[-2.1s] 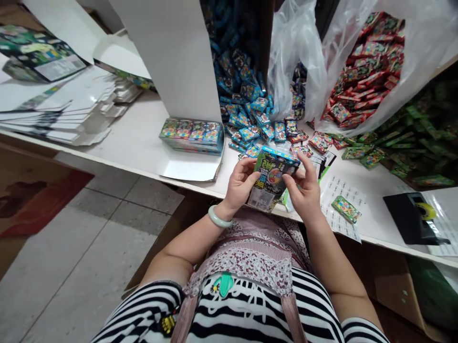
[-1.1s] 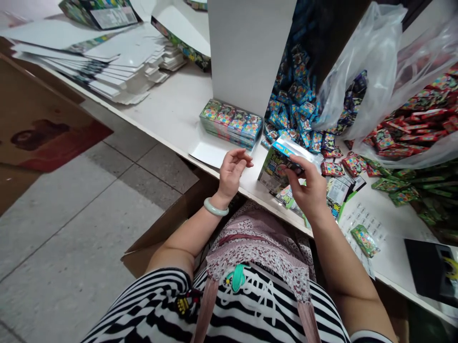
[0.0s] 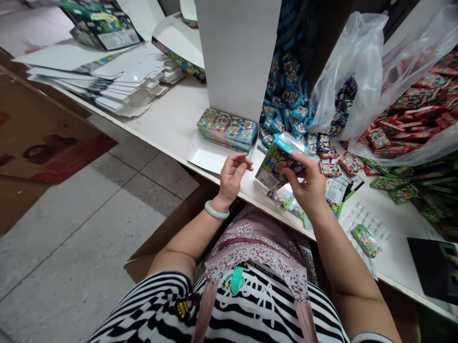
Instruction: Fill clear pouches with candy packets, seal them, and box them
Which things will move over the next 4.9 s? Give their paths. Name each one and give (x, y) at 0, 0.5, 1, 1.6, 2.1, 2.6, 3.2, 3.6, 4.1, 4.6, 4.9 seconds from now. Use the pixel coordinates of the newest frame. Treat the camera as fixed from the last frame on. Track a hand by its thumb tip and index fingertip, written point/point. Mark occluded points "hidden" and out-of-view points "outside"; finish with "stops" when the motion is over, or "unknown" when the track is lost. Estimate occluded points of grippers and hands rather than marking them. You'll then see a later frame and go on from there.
filled candy pouch with green and black label: (280, 162) (286, 171) (293, 178) (295, 174) (287, 180) (298, 172) (308, 170) (304, 172) (292, 172) (305, 198) (299, 193)
left hand: (244, 163)/(245, 155) (269, 173)/(267, 154) (270, 174)/(282, 165) (277, 176)/(280, 164) (274, 178)/(275, 169) (254, 165)/(254, 156) (231, 151)/(231, 146) (238, 153)/(237, 147) (279, 173)/(282, 154) (300, 195)/(299, 185) (293, 190)/(291, 180)
right hand: (287, 170)/(291, 154) (303, 181)/(314, 170) (305, 185)/(318, 160) (308, 176)/(314, 163) (303, 182)/(304, 162) (327, 182)/(346, 164) (320, 193)/(325, 179) (330, 189)/(346, 170) (306, 177)/(309, 160) (328, 191)/(332, 177) (318, 190)/(319, 179)

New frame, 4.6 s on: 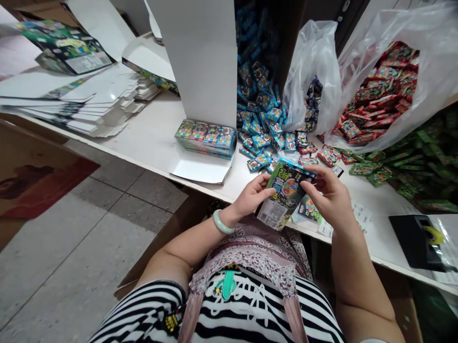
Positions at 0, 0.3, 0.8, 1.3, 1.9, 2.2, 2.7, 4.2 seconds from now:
filled candy pouch with green and black label: (283, 193) (276, 189) (265, 152) (257, 155) (249, 172) (255, 175) (255, 178) (284, 173)
left hand: (278, 191)/(277, 182) (271, 187)/(270, 179) (200, 157)/(202, 153) (200, 160)/(203, 156) (244, 166)/(241, 150) (253, 165)/(251, 145) (254, 172)/(257, 153) (258, 184)/(260, 176)
right hand: (301, 184)/(302, 170) (292, 184)/(291, 174) (287, 166)/(286, 151) (267, 168)/(261, 152) (263, 166)/(263, 152) (270, 168)/(269, 153) (270, 175)/(272, 165) (302, 173)/(307, 168)

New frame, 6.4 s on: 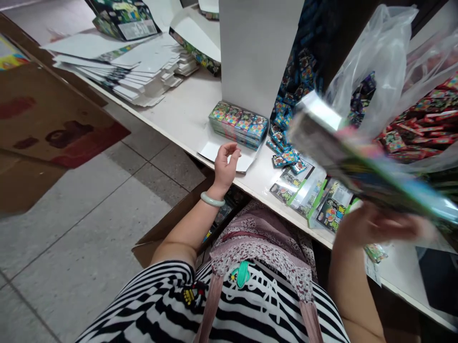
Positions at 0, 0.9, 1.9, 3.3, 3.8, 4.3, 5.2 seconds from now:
filled candy pouch with green and black label: (365, 167) (335, 159) (294, 158) (290, 167) (285, 170) (309, 209) (302, 234)
left hand: (238, 151)/(235, 146) (243, 152)/(240, 148) (282, 154)/(286, 148) (240, 138)/(242, 131) (257, 144)/(258, 132) (310, 194)/(314, 166) (302, 225)/(306, 211)
right hand: (331, 194)/(336, 188) (338, 192)/(341, 180) (306, 168)/(304, 152) (304, 182)/(307, 168) (299, 169)/(296, 152) (328, 202)/(346, 184) (324, 227)/(319, 225)

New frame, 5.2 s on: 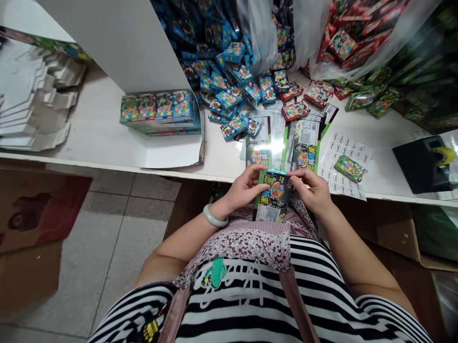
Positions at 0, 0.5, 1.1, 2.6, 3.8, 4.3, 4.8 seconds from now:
left hand: (269, 188)/(268, 172) (265, 163)/(264, 167) (269, 163)/(267, 164) (273, 173)/(274, 162) (284, 174)/(279, 168) (287, 176)/(282, 172) (289, 176)/(282, 173)
right hand: (290, 179)/(286, 179) (290, 166)/(290, 162) (280, 166)/(283, 163) (278, 156)/(282, 159) (281, 158)/(290, 163) (283, 163)/(293, 166) (292, 166)/(292, 166)

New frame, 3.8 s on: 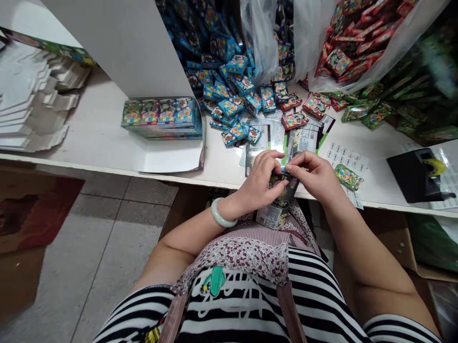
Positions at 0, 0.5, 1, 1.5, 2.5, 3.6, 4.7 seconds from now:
right hand: (282, 166)/(291, 171) (284, 170)/(293, 173) (293, 173)/(292, 174) (285, 175)/(295, 177) (288, 172)/(298, 174) (288, 174)/(297, 178) (285, 183)/(297, 179)

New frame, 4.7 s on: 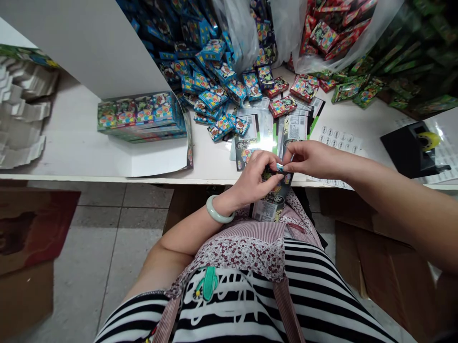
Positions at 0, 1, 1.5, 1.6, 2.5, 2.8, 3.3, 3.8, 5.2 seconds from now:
filled candy pouch with green and black label: (272, 193) (271, 194) (269, 194) (269, 193) (260, 193) stops
left hand: (280, 174)/(273, 173) (279, 167)/(280, 169) (273, 169)/(278, 171) (272, 168)/(277, 169) (250, 168)/(254, 167) (253, 170)/(253, 168) (249, 169)/(252, 174) (253, 170)/(258, 175) (250, 172)/(252, 172)
right hand: (274, 173)/(287, 168) (278, 173)/(289, 173) (283, 170)/(287, 173) (281, 170)/(285, 172) (268, 173)/(259, 170) (270, 173)/(259, 174) (267, 174)/(259, 169) (273, 176)/(263, 175) (274, 176)/(257, 176)

